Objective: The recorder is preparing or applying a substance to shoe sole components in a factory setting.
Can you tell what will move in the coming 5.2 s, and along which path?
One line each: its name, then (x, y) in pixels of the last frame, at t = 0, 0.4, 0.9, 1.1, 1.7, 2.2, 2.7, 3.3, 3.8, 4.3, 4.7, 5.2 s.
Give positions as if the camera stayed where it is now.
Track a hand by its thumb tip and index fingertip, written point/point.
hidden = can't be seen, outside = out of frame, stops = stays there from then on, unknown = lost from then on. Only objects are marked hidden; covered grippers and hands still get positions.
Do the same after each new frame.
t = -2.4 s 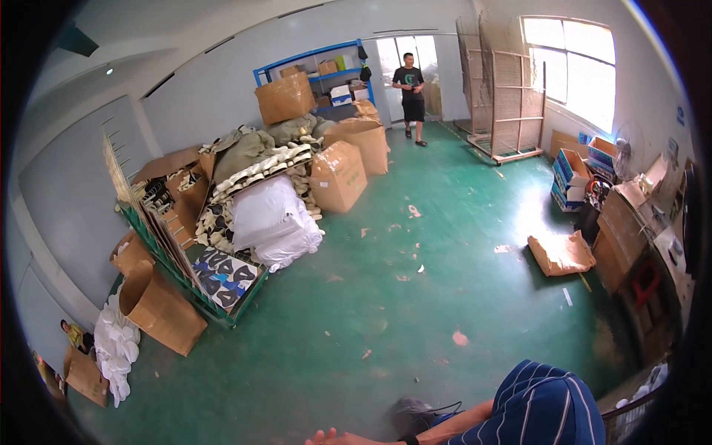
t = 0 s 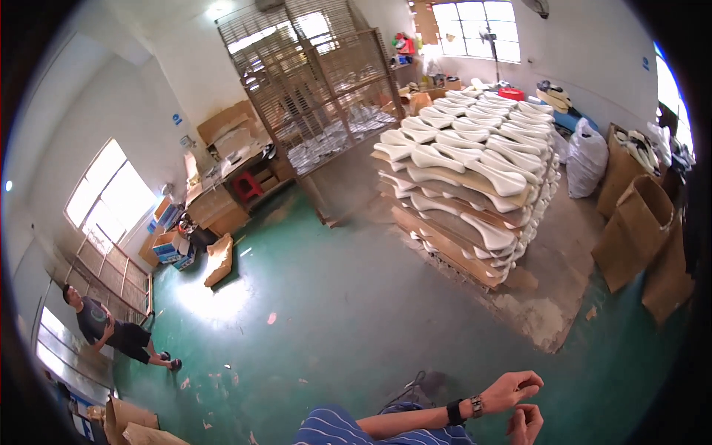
left hand: (534, 384)/(538, 381) (587, 335)/(596, 342) (622, 364)/(629, 372) (625, 383)/(624, 385) unknown
right hand: (521, 407)/(516, 407) (529, 420)/(548, 410) (564, 422)/(572, 414) (581, 408)/(584, 409) (636, 382)/(632, 386) unknown

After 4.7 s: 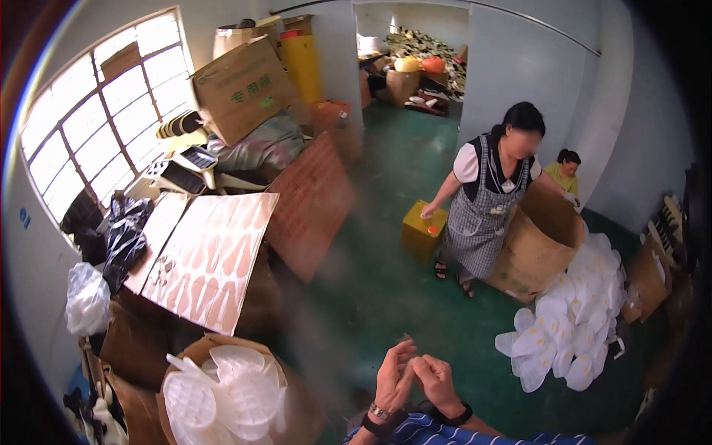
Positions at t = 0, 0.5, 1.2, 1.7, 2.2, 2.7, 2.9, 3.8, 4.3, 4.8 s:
left hand: (413, 361)/(408, 343) (361, 266)/(362, 261) (387, 171)/(389, 172) (400, 127)/(405, 133) (408, 119)/(411, 123) (414, 105)/(416, 110) (418, 102)/(421, 105) (401, 84)/(402, 87) (407, 79)/(406, 81) (410, 68)/(409, 70)
right hand: (416, 359)/(414, 374) (366, 279)/(365, 277) (388, 174)/(386, 180) (397, 133)/(398, 136) (413, 121)/(414, 120) (424, 108)/(424, 105) (424, 106)/(423, 104) (407, 89)/(406, 89) (406, 77)/(405, 79) (409, 71)/(408, 73)

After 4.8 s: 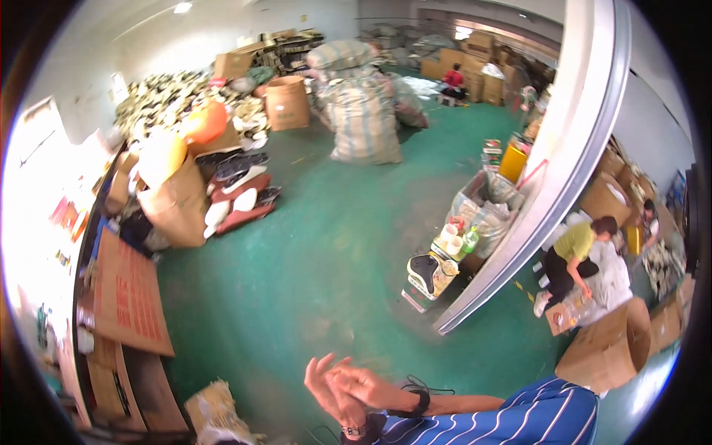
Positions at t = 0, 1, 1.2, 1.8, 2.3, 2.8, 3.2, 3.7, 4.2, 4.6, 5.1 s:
left hand: (331, 374)/(312, 360) (275, 224)/(267, 222) (274, 212)/(277, 211) (296, 168)/(302, 160) (297, 156)/(304, 148) (301, 164)/(308, 155) (303, 163)/(309, 156) (302, 156)/(304, 150) (307, 159)/(311, 153) (293, 148)/(301, 148) (280, 130)/(306, 127)
right hand: (337, 382)/(327, 382) (272, 226)/(269, 238) (280, 212)/(276, 219) (292, 164)/(286, 171) (297, 157)/(293, 165) (301, 156)/(294, 158) (305, 159)/(297, 164) (301, 152)/(298, 155) (311, 160)/(307, 164) (306, 163)/(318, 160) (311, 131)/(317, 128)

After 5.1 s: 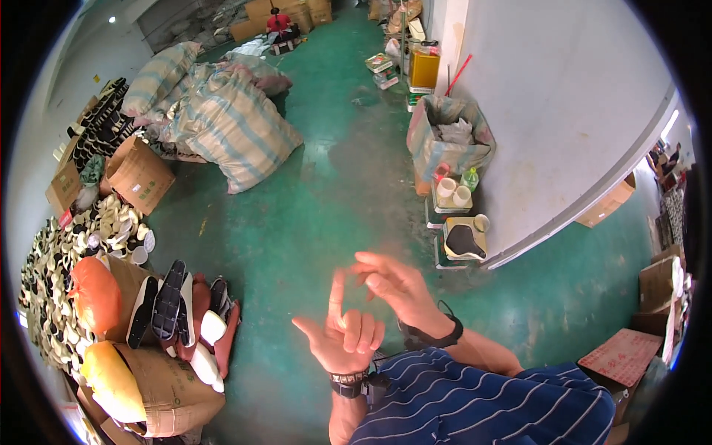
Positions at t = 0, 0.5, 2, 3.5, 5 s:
left hand: (288, 319)/(340, 273) (328, 323)/(370, 282) (318, 317)/(360, 282) (367, 440)/(363, 428) (281, 358)/(286, 337)
right hand: (372, 280)/(360, 254) (365, 273)/(356, 287) (370, 286)/(368, 276) (421, 400)/(414, 391) (335, 420)/(338, 410)

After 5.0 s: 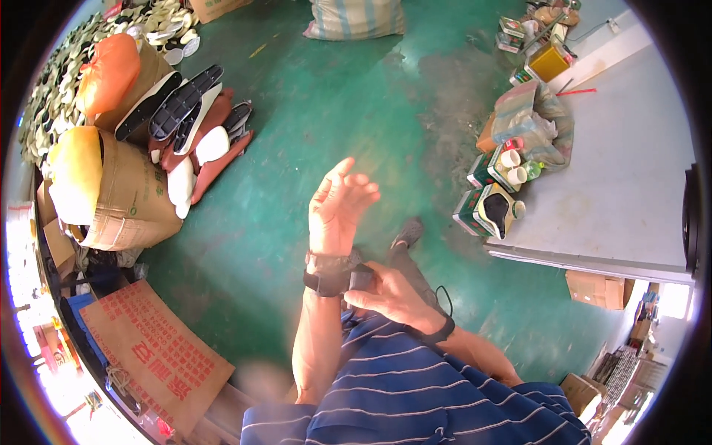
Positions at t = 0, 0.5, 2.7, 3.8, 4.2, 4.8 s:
left hand: (335, 179)/(351, 160) (373, 185)/(374, 173) (420, 255)/(426, 255) (427, 320)/(428, 314) (483, 383)/(484, 383) (546, 399)/(547, 396)
right hand: (346, 297)/(348, 286) (360, 285)/(365, 281) (324, 382)/(324, 378) (380, 434)/(378, 428) outside (493, 431)/(488, 427)

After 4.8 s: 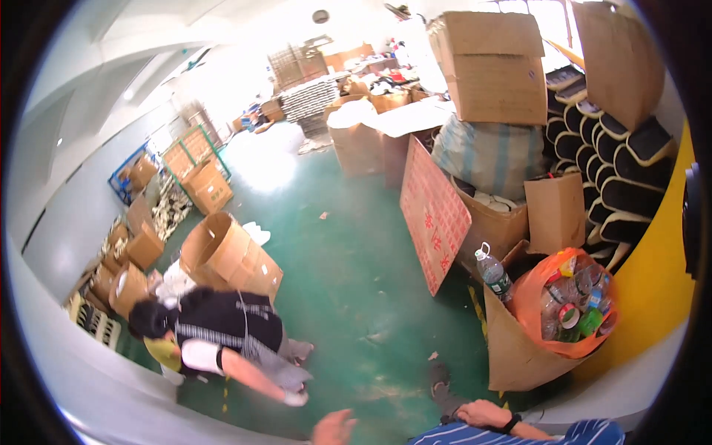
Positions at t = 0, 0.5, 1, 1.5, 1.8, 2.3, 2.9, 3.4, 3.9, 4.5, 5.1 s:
left hand: (352, 423)/(349, 414) (406, 339)/(405, 346) (350, 255)/(353, 268) (321, 228)/(324, 233) (314, 207)/(315, 211) (306, 184)/(308, 186) (280, 157)/(282, 156) (282, 145)/(283, 146) (287, 135)/(288, 136) stops
right hand: (458, 416)/(459, 416) (411, 322)/(414, 325) (354, 252)/(359, 259) (324, 215)/(327, 220) (317, 193)/(318, 198) (310, 175)/(311, 181) (292, 148)/(291, 149) (293, 134)/(293, 136) (296, 125)/(296, 126) (284, 123)/(283, 124) (282, 126)/(279, 128)

